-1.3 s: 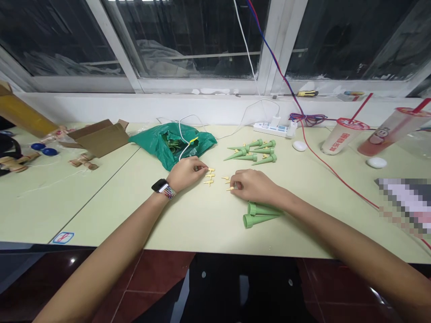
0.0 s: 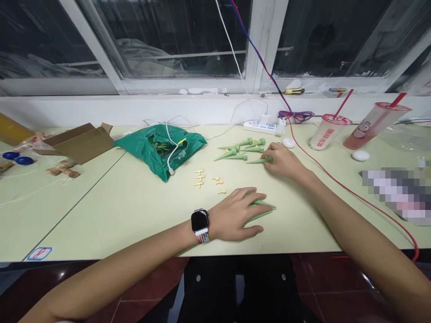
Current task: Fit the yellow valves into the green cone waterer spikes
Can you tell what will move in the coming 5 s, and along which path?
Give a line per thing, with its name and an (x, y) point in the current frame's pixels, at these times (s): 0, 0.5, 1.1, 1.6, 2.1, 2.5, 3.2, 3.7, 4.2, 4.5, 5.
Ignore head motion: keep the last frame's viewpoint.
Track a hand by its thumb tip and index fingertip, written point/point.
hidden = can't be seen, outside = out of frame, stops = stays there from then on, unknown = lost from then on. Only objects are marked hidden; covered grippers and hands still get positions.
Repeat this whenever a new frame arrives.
green cone waterer spike: (260, 161) (261, 158) (254, 166) (248, 158) (248, 164) (253, 163) (287, 191) (263, 195) (259, 195) stops
yellow cross-shaped valve body: hidden hidden (258, 173) (256, 168) (253, 162) (279, 147) (268, 158) (267, 158) (256, 162) (253, 167) (249, 168)
small yellow valve pin: hidden hidden (259, 176) hidden hidden hidden hidden hidden hidden (255, 170) (250, 169)
left hand: (265, 233)/(276, 210) (270, 224)/(280, 207) (253, 169)/(256, 156) (250, 161)/(245, 155) (253, 161)/(248, 152) (256, 159)/(248, 160) (289, 196)/(286, 187) (259, 194)/(261, 194) (254, 170)/(254, 161) (253, 169)/(252, 171) (249, 169)/(244, 178)
right hand: (267, 161)/(262, 159) (269, 160)/(264, 155) (252, 160)/(250, 161) (248, 162)/(251, 166) (253, 163)/(256, 169) (277, 143)/(278, 144) (266, 153)/(268, 155) (265, 152)/(265, 155) (253, 164)/(259, 163) (253, 159)/(254, 167) (249, 163)/(255, 176)

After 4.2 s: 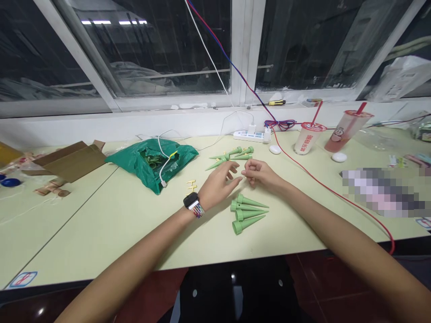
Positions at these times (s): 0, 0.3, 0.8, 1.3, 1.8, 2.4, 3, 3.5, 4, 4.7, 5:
yellow cross-shaped valve body: (244, 170) (240, 176) (234, 177) (230, 174) (230, 175) (231, 180) (230, 179) (227, 176) (188, 173) (191, 179) (191, 181)
small yellow valve pin: hidden (242, 179) (235, 178) (232, 175) (233, 176) (233, 181) (233, 179) (233, 176) (220, 182) (207, 187) (208, 188)
left hand: (243, 178)/(242, 170) (241, 177)/(241, 179) (238, 178)/(233, 186) (233, 171)/(229, 184) (234, 174)/(231, 184) (236, 176)/(234, 185) (236, 174)/(232, 185) (231, 168)/(225, 183) (195, 167)/(190, 167) (195, 173)/(194, 178) (196, 174)/(194, 176)
right hand: (241, 173)/(248, 172) (240, 168)/(243, 175) (237, 173)/(244, 184) (235, 177)/(239, 181) (234, 180)/(237, 176) (236, 175)/(239, 183) (238, 174)/(237, 173) (237, 177)/(238, 175) (223, 183)/(225, 185) (214, 185)/(214, 186) (215, 186)/(214, 187)

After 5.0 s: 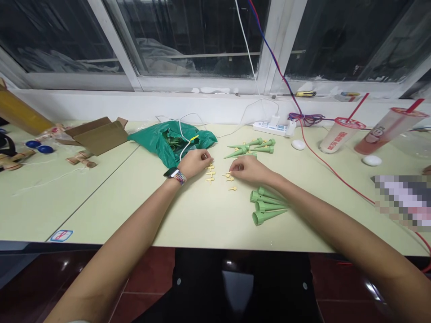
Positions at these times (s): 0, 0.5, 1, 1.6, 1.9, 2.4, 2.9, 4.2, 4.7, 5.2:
green cone waterer spike: (263, 149) (261, 151) (259, 153) (253, 153) (259, 159) (263, 158) (233, 133) (257, 182) stops
yellow cross-shaped valve body: hidden hidden hidden (261, 155) (262, 166) (264, 168) (285, 152) (266, 163) (262, 166) (261, 167)
small yellow valve pin: hidden hidden hidden (265, 154) hidden hidden hidden hidden (267, 167) (266, 166)
left hand: (213, 159)/(210, 162) (210, 156)/(210, 159) (219, 148)/(221, 149) (261, 151)/(260, 156) (265, 161)/(264, 163) (265, 163)/(268, 163) (234, 135)/(237, 142) (262, 170)/(260, 173) (263, 171)/(257, 169) (267, 166)/(254, 176)
right hand: (232, 174)/(230, 175) (256, 157)/(252, 151) (265, 157)/(259, 154) (264, 161)/(263, 155) (259, 169)/(264, 178) (261, 170)/(263, 182) (288, 151)/(297, 158) (266, 155)/(266, 164) (262, 155)/(272, 174) (262, 163)/(260, 176)

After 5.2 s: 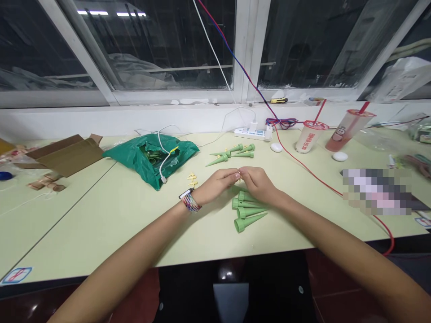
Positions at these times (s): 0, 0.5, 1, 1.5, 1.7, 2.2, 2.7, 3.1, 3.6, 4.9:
green cone waterer spike: hidden hidden hidden hidden hidden hidden hidden hidden (220, 162) (230, 161)
yellow cross-shaped valve body: (240, 174) (235, 174) (233, 167) (234, 171) (234, 172) (204, 150) (190, 197) (191, 201) stops
small yellow valve pin: (240, 174) (237, 173) (235, 167) (236, 173) (236, 171) (231, 173) (208, 178) (209, 181) stops
left hand: (244, 173)/(234, 184) (240, 167)/(225, 180) (234, 163)/(227, 178) (234, 165)/(227, 180) (234, 165)/(227, 179) (205, 147)/(201, 162) (191, 192)/(182, 206) (191, 198)/(182, 210) (194, 192)/(179, 201) (238, 165)/(233, 172)
right hand: (240, 170)/(241, 182) (239, 172)/(242, 180) (237, 170)/(234, 167) (238, 166)/(236, 176) (235, 173)/(237, 171) (231, 174)/(230, 173) (214, 176)/(211, 177) (213, 178)/(211, 180) (229, 158)/(225, 157) (234, 158)/(237, 168)

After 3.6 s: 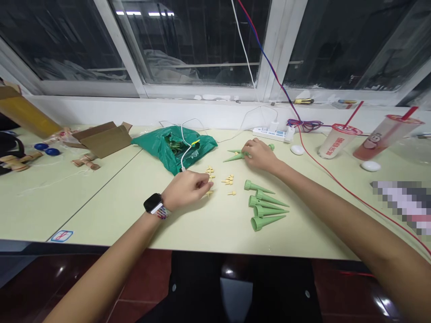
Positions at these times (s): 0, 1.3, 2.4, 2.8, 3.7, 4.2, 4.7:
green cone waterer spike: (239, 157) (263, 153) (285, 154) (273, 172) (264, 175) (264, 175) hidden
yellow cross-shaped valve body: hidden (253, 160) (228, 147) (232, 160) (241, 169) (248, 182) (250, 177)
small yellow valve pin: hidden hidden hidden hidden (244, 169) (250, 183) (251, 177)
left hand: (211, 183)/(197, 190) (259, 161)/(252, 168) (230, 147)/(225, 153) (236, 159)/(232, 164) (248, 171)/(251, 167) (255, 187)/(260, 166) (253, 179)/(246, 185)
right hand: (247, 155)/(242, 154) (256, 154)/(257, 165) (275, 157)/(281, 159) (267, 175)/(268, 172) (265, 172)/(262, 172) (252, 179)/(261, 190) (254, 174)/(262, 187)

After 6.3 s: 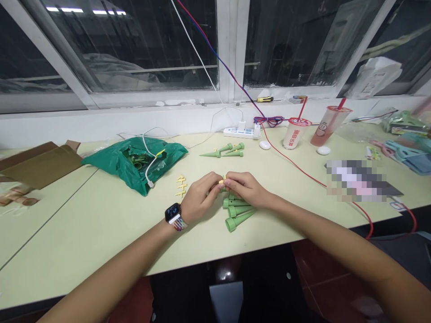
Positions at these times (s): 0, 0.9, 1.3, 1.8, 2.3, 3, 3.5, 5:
yellow cross-shaped valve body: (222, 182) (224, 182) (226, 182) (219, 185) (212, 175) (201, 178) (200, 179) (182, 198)
left hand: (223, 184)/(223, 191) (222, 180)/(220, 185) (225, 185)/(223, 185) (218, 176)/(214, 196) (215, 174)/(213, 178) (200, 178)/(200, 180) (200, 179)/(207, 178) (180, 198)/(180, 199)
right hand: (224, 181)/(231, 191) (225, 184)/(223, 182) (231, 180)/(228, 181) (224, 189)/(227, 186) (226, 181)/(230, 179) (228, 178)/(232, 177) (228, 178)/(231, 178) (221, 172)/(226, 174)

